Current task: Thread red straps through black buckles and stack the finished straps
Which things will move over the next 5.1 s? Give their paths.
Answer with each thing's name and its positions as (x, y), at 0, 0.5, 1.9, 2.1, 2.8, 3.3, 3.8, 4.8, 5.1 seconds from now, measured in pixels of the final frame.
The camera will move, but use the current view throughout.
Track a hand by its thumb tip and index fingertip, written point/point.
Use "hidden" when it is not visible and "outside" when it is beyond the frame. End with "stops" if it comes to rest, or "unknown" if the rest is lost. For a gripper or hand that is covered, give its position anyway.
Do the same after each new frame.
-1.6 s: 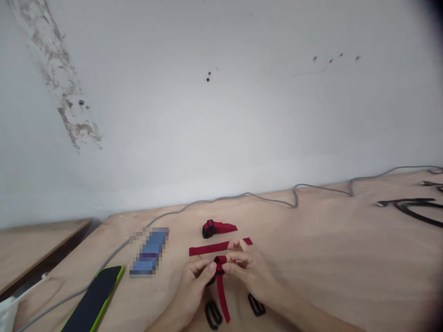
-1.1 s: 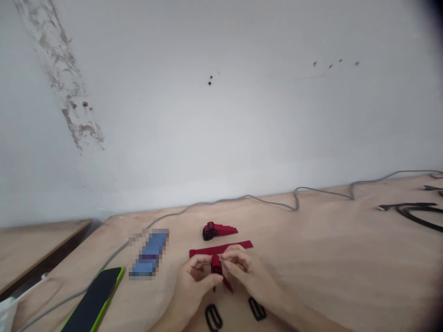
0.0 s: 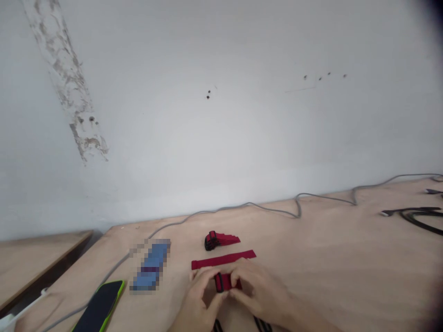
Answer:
red webbing strap: (227, 281) (231, 237) (224, 235) stops
red webbing strap: (224, 259) (224, 259) (236, 267) (228, 275) (219, 289) (220, 291) (219, 294) stops
black slider buckle: (263, 325) hidden hidden (260, 288) (233, 287) (235, 291) (227, 293) (231, 292) (228, 296)
black slider buckle: (219, 282) (224, 237) (213, 234) stops
left hand: (224, 289)/(224, 272) (203, 249)/(207, 245) (233, 269)/(234, 265) (229, 276)/(227, 275) (232, 302)/(230, 277) (227, 293)/(232, 290) (236, 301)/(230, 303) (236, 305)/(240, 316) (230, 305)/(221, 317)
right hand: (233, 292)/(236, 291) (234, 243)/(235, 246) unknown

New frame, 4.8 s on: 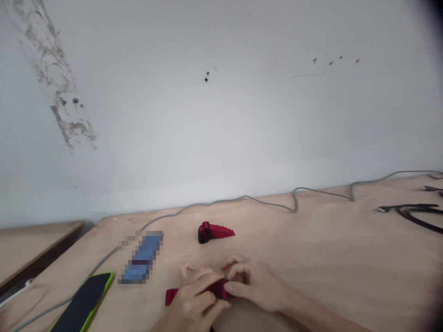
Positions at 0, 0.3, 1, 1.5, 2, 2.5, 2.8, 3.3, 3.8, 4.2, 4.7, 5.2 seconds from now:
red webbing strap: (213, 290) (212, 292) (231, 290) (230, 293) (226, 297) (217, 303) (218, 302) (218, 310) (210, 293) (217, 284) (221, 304) (218, 299)
black slider buckle: (221, 289) (218, 292) (242, 284) (259, 278) (257, 285) (237, 294) (225, 300) (219, 308) (217, 288) (204, 289) (215, 303) (214, 298)
black hook buckle: hidden hidden (200, 308) (208, 296) (209, 295) (216, 303) (205, 303) (203, 299) (200, 295) (199, 292) hidden hidden
left hand: (226, 302)/(229, 312) (220, 301)/(210, 313) (204, 326)/(195, 294) (208, 306)/(208, 298) (213, 300)/(212, 286) (198, 274)/(199, 290) (199, 272)/(198, 285) (215, 301)/(212, 285) (216, 311)/(218, 280) (213, 298)/(211, 275) (223, 321)/(224, 302) (214, 311)/(205, 309)
right hand: (223, 288)/(230, 289) (228, 285)/(242, 292) (238, 290)/(230, 278) (221, 304)/(216, 294) (220, 307)/(208, 285) (216, 324)/(212, 301) (225, 320)/(215, 297) (217, 330)/(209, 305) (219, 292)/(222, 300) (226, 271)/(234, 280) (224, 303)/(231, 307) (219, 294)/(228, 310)

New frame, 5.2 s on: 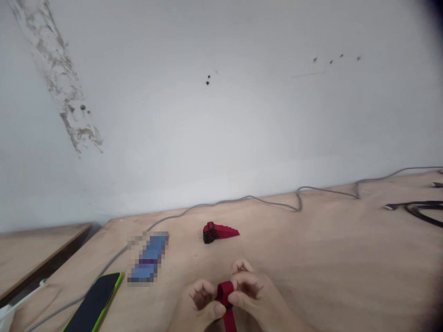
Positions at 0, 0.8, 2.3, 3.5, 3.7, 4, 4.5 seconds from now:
red webbing strap: (226, 297) (217, 290) (223, 274) stops
black slider buckle: (221, 295) (222, 290) (216, 274) stops
left hand: (222, 308)/(213, 307) (225, 307)/(210, 286) (211, 282)/(214, 284) (212, 294)/(202, 253) stops
right hand: (227, 292)/(236, 307) (223, 287)/(231, 299) (235, 279)/(232, 279) (235, 285)/(239, 242) stops

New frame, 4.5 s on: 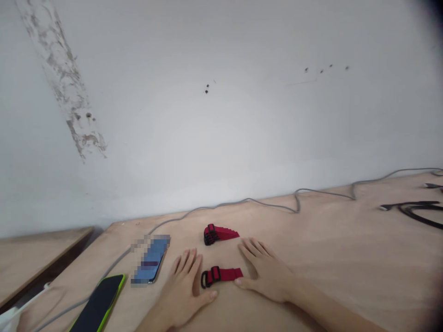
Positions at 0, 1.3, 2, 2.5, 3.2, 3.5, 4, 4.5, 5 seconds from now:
red webbing strap: (226, 274) (226, 285) (207, 268) (220, 259) (209, 272) (227, 278) (236, 230) (226, 263) (226, 263)
black slider buckle: (216, 274) (221, 286) (223, 282) (224, 278) (249, 264) (248, 280) (250, 288) stops
black hook buckle: (206, 279) hidden (216, 290) (219, 283) (203, 276) (218, 287) stops
left hand: (213, 294)/(202, 255) (215, 294)/(223, 283) (205, 266)/(215, 273) (209, 284)/(220, 286) (197, 281)/(207, 279) (208, 290)/(219, 288) (208, 287)/(220, 289) (206, 276)/(206, 263) (216, 297)/(221, 280)
right hand: (237, 283)/(240, 244) (225, 300)/(216, 275) (220, 292)/(217, 278) (221, 287)/(222, 276) (251, 271)/(248, 261) (239, 283)/(228, 271) (226, 225)/(226, 229) (218, 237)/(215, 228) (220, 241)/(218, 231)

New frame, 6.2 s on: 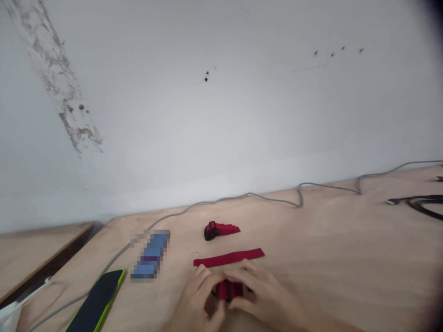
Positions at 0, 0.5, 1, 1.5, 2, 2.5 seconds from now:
red webbing strap: (230, 290) (238, 265) (207, 252) (237, 290) (237, 219) (233, 258)
black slider buckle: (228, 290) (226, 279) (236, 279) (246, 279) (243, 284) (243, 284)
black hook buckle: (215, 290) (216, 287) (189, 269) (219, 293) (213, 287) (212, 289)
left hand: (218, 294)/(229, 280) (224, 297)/(222, 273) (196, 266)/(200, 267) (221, 293)/(226, 290) (209, 284)/(223, 277) (214, 292)/(221, 286)
right hand: (232, 305)/(220, 277) (227, 292)/(221, 274) unknown

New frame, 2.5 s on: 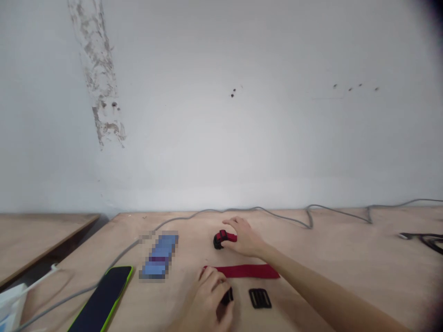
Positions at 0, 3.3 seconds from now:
red webbing strap: (229, 237) (255, 231)
black slider buckle: (222, 235) (258, 297)
black hook buckle: (217, 241) (224, 291)
left hand: (228, 301)/(235, 296) (214, 284)/(227, 279)
right hand: (225, 245)/(222, 231) (243, 219)/(236, 231)

